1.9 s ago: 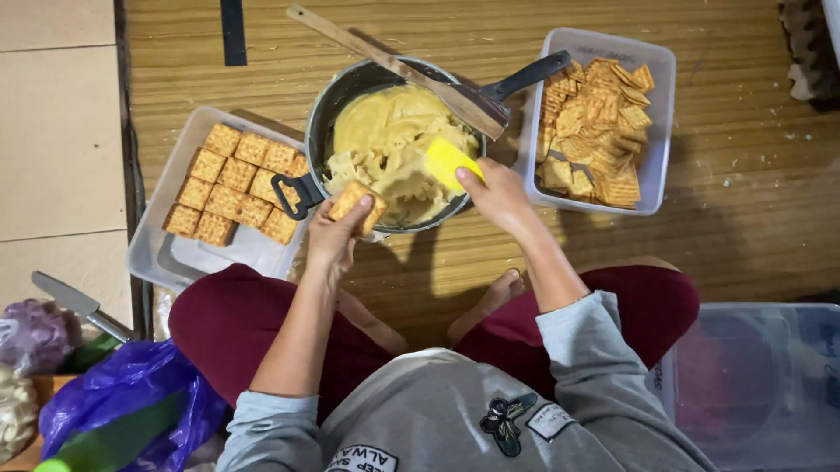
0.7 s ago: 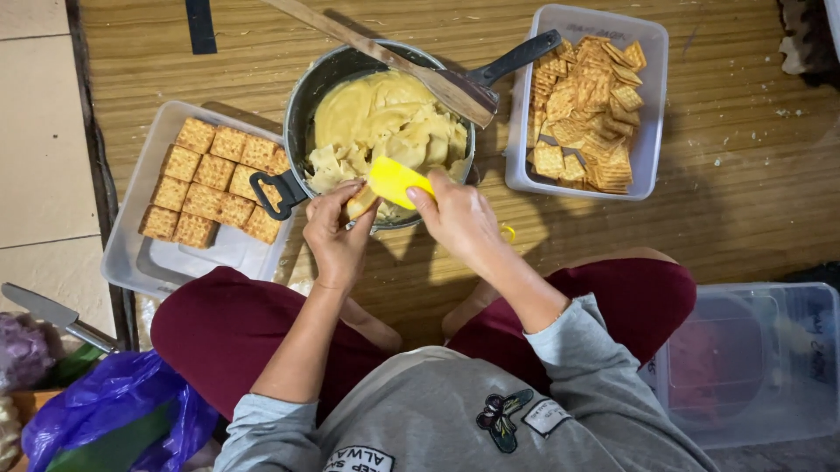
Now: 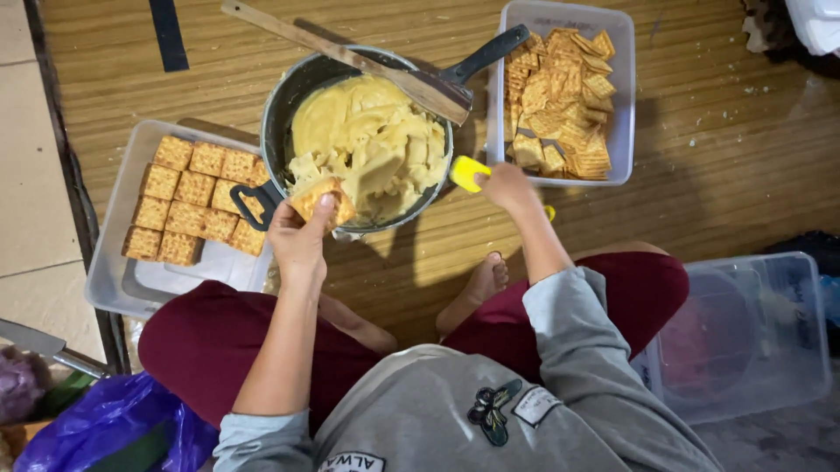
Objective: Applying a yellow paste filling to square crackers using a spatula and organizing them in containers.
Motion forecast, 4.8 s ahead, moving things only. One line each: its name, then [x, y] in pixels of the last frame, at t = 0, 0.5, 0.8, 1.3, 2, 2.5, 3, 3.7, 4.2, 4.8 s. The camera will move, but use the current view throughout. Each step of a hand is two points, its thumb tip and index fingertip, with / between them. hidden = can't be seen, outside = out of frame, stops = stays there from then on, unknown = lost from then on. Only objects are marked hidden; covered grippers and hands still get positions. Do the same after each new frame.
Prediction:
yellow plastic spatula: [483, 180] [408, 173] [387, 192] [443, 168] [460, 141] [471, 161] [479, 164] [471, 170] [489, 164] [483, 168]
filled cracker sandwich: [322, 201] [343, 213] [348, 217] [130, 234] [226, 260] [213, 256] stops
left hand: [331, 198]/[311, 193] [337, 202]/[340, 197] [345, 206]/[349, 200] [104, 215]/[116, 208] [215, 261]/[217, 274] [199, 262]/[204, 278] [232, 283]/[227, 277] [223, 269]/[185, 281] [254, 267]/[254, 266] [232, 276]/[237, 274]
right hand: [474, 184]/[490, 187] [407, 169]/[415, 192] [386, 183]/[394, 205] [443, 169]/[444, 174] [461, 141]/[480, 169] [473, 164]/[495, 185] [477, 167]/[480, 177] [466, 173]/[484, 194] [488, 168]/[504, 186] [479, 172]/[493, 188]

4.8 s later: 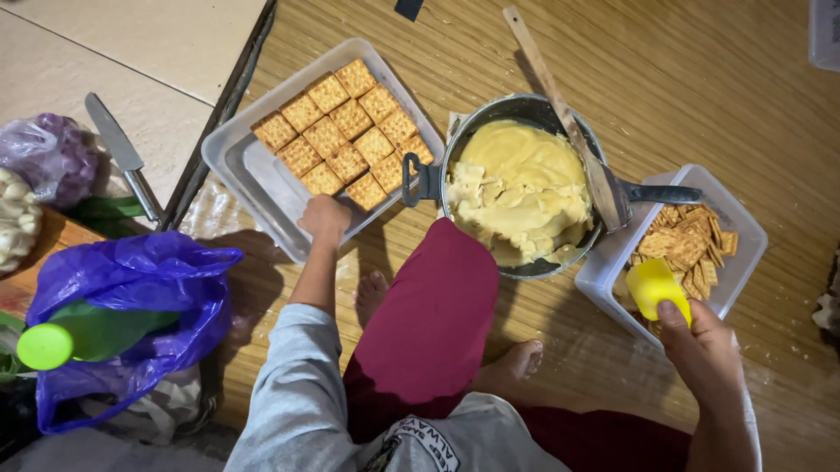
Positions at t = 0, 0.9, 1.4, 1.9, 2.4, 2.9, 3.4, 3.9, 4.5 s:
yellow plastic spatula: [664, 302] outside outside [600, 267] [543, 262] [508, 246] [472, 234] [520, 208] [542, 237]
square cracker spread with paste: hidden hidden hidden [482, 257] [431, 210] [432, 205] [419, 197] [439, 204] [527, 250]
left hand: [335, 213]/[338, 214] [644, 283]/[638, 282] [632, 292]/[634, 296] [478, 267]/[470, 250] [423, 215]/[418, 206] [425, 217]/[418, 206] [412, 209]/[405, 193] [427, 211]/[422, 212] [512, 226]/[525, 221]
right hand: [665, 306]/[654, 320] outside outside [616, 266]/[622, 274] [548, 258]/[555, 264] [504, 252]/[511, 255] [472, 241]/[476, 249] [529, 215]/[521, 222] [570, 270]/[566, 252]

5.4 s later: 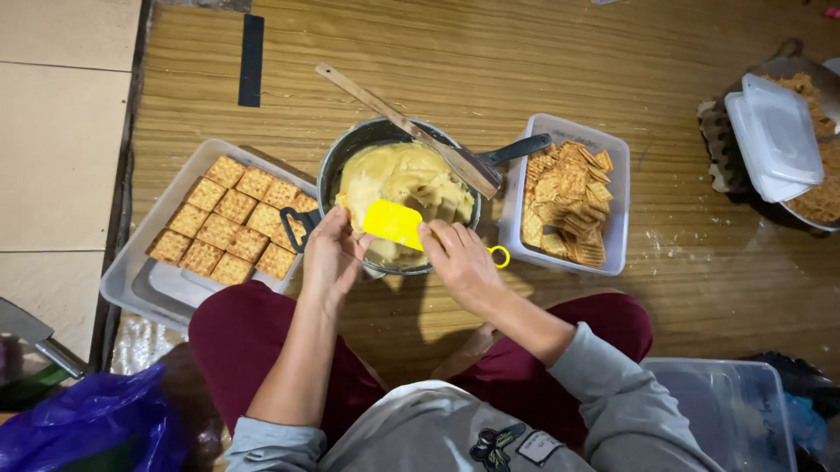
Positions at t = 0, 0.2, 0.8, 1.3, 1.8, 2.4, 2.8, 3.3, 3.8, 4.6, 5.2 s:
yellow plastic spatula: [413, 231] [424, 217] [427, 219] [456, 215] [456, 215] [456, 215] [456, 215] [456, 215] [456, 215] [456, 215] [424, 237]
square cracker spread with paste: [361, 216] [362, 211] [365, 215] [358, 199] [388, 195] [404, 221] [399, 244] [403, 238] [402, 241] [405, 237] [380, 231]
square cracker: hidden hidden hidden hidden hidden [459, 209] [401, 237] [403, 236] [402, 239] [405, 239] [381, 233]
left hand: [341, 212]/[352, 200] [338, 218]/[349, 207] [342, 221]/[355, 209] [334, 202]/[343, 187] [363, 201]/[370, 194] [341, 202]/[393, 202] [408, 243]/[394, 224] [412, 240]/[391, 217] [410, 237]/[395, 219] [422, 244]/[402, 225] [404, 234]/[380, 226]
right hand: [429, 247]/[420, 234] [446, 232]/[436, 218] [440, 232]/[432, 223] [535, 173]/[516, 178] [532, 222]/[530, 222] [477, 212]/[473, 200] [420, 240]/[430, 215] [413, 261]/[417, 225] [410, 252]/[419, 225] [415, 253]/[423, 229] [434, 241]/[432, 221]

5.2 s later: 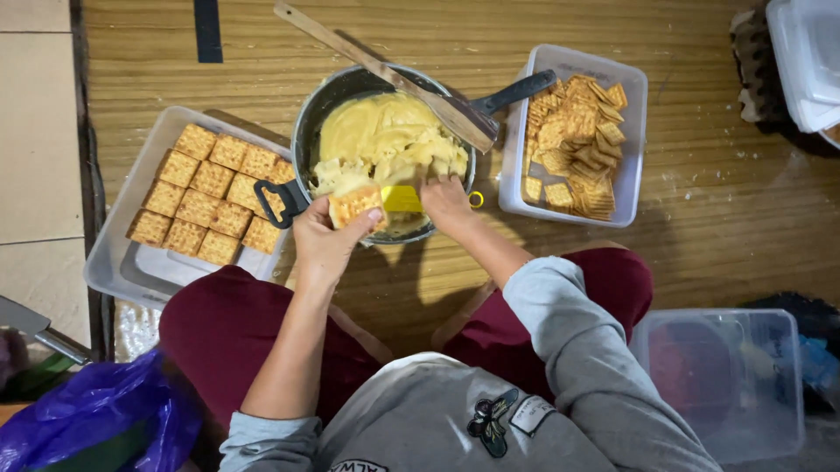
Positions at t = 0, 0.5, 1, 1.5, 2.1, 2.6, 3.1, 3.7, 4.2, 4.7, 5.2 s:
yellow plastic spatula: [417, 199] [435, 163] [414, 206] [424, 194] [431, 178] [425, 188] [429, 181] [456, 173] [430, 196] [460, 181] [456, 175]
square cracker spread with paste: [356, 207] [359, 199] [368, 209] [371, 206] [371, 190] [371, 192] [374, 191] [373, 184] [380, 201] [381, 186] [384, 200]
square cracker: [357, 210] [364, 204] [372, 215] [374, 210] [374, 195] [375, 196] [378, 195] [374, 189] [383, 205] [385, 190] [387, 204]
left hand: [383, 210]/[356, 201] [383, 204]/[358, 185] [382, 212]/[366, 187] [383, 211]/[370, 192] [388, 206]/[366, 175] [389, 202]/[372, 182] [391, 199]/[374, 183] [394, 193]/[366, 172] [400, 204]/[389, 185] [399, 193]/[374, 180] [398, 214]/[378, 195]
right hand: [429, 202]/[425, 181] [438, 183]/[443, 190] [414, 214]/[425, 210] [422, 204]/[432, 203] [425, 189]/[434, 184] [420, 203]/[429, 197] [425, 193]/[432, 193] [452, 182]/[459, 180] [428, 204]/[437, 202] [457, 188]/[467, 186] [451, 193]/[462, 183]

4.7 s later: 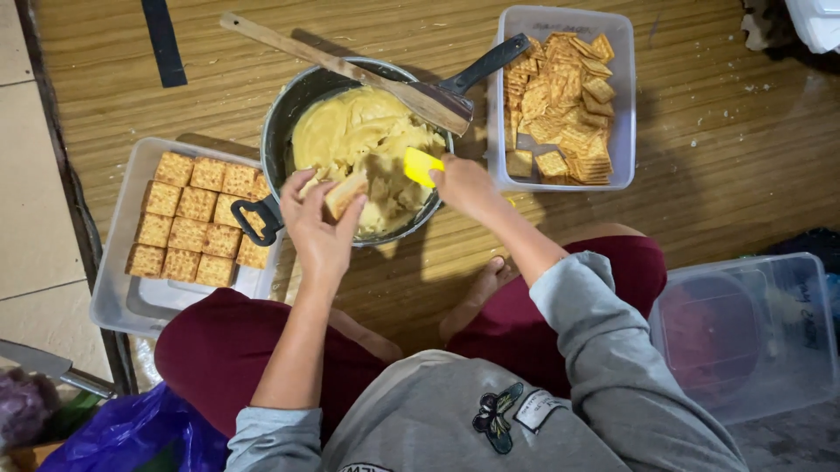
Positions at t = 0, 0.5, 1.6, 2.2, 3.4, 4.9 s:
yellow plastic spatula: [433, 172] [418, 172] [413, 181] [397, 181] [401, 191] [397, 191]
square cracker spread with paste: [344, 194] [356, 205] [359, 199] [351, 198] [356, 207] [352, 206]
square cracker: [348, 198] [360, 209] [363, 203] [355, 202] [360, 211] [356, 210]
left hand: [364, 198]/[335, 189] [372, 217]/[349, 200] [375, 208]/[357, 192] [367, 208]/[348, 192] [377, 216]/[356, 197] [367, 209]/[352, 193]
right hand: [431, 179]/[443, 175] [414, 192]/[428, 178] [410, 196]/[421, 188] [391, 196]/[407, 185] [398, 202]/[411, 192] [397, 201]/[408, 191]

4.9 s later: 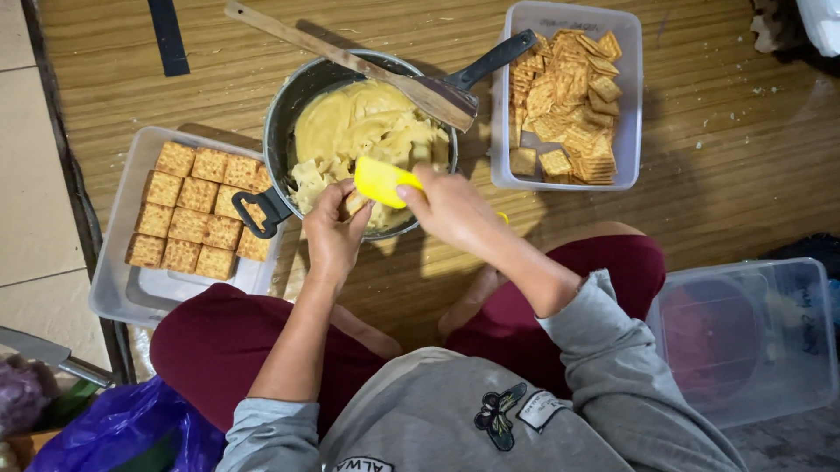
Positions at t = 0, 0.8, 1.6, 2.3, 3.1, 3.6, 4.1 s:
yellow plastic spatula: [402, 186] [472, 171] [401, 192] [478, 168] [452, 167] [433, 166] [426, 171]
left hand: [370, 203]/[356, 187] [363, 207]/[319, 180] [375, 206]/[359, 188] [362, 201]/[332, 180] [377, 199]/[354, 182] [370, 208]/[348, 190] [372, 205]/[351, 189]
right hand: [401, 196]/[412, 186] [470, 171]/[483, 172] [400, 201]/[416, 201] [475, 167]/[490, 175] [444, 173]/[457, 174] [425, 180]/[444, 172] [419, 186]/[435, 186]

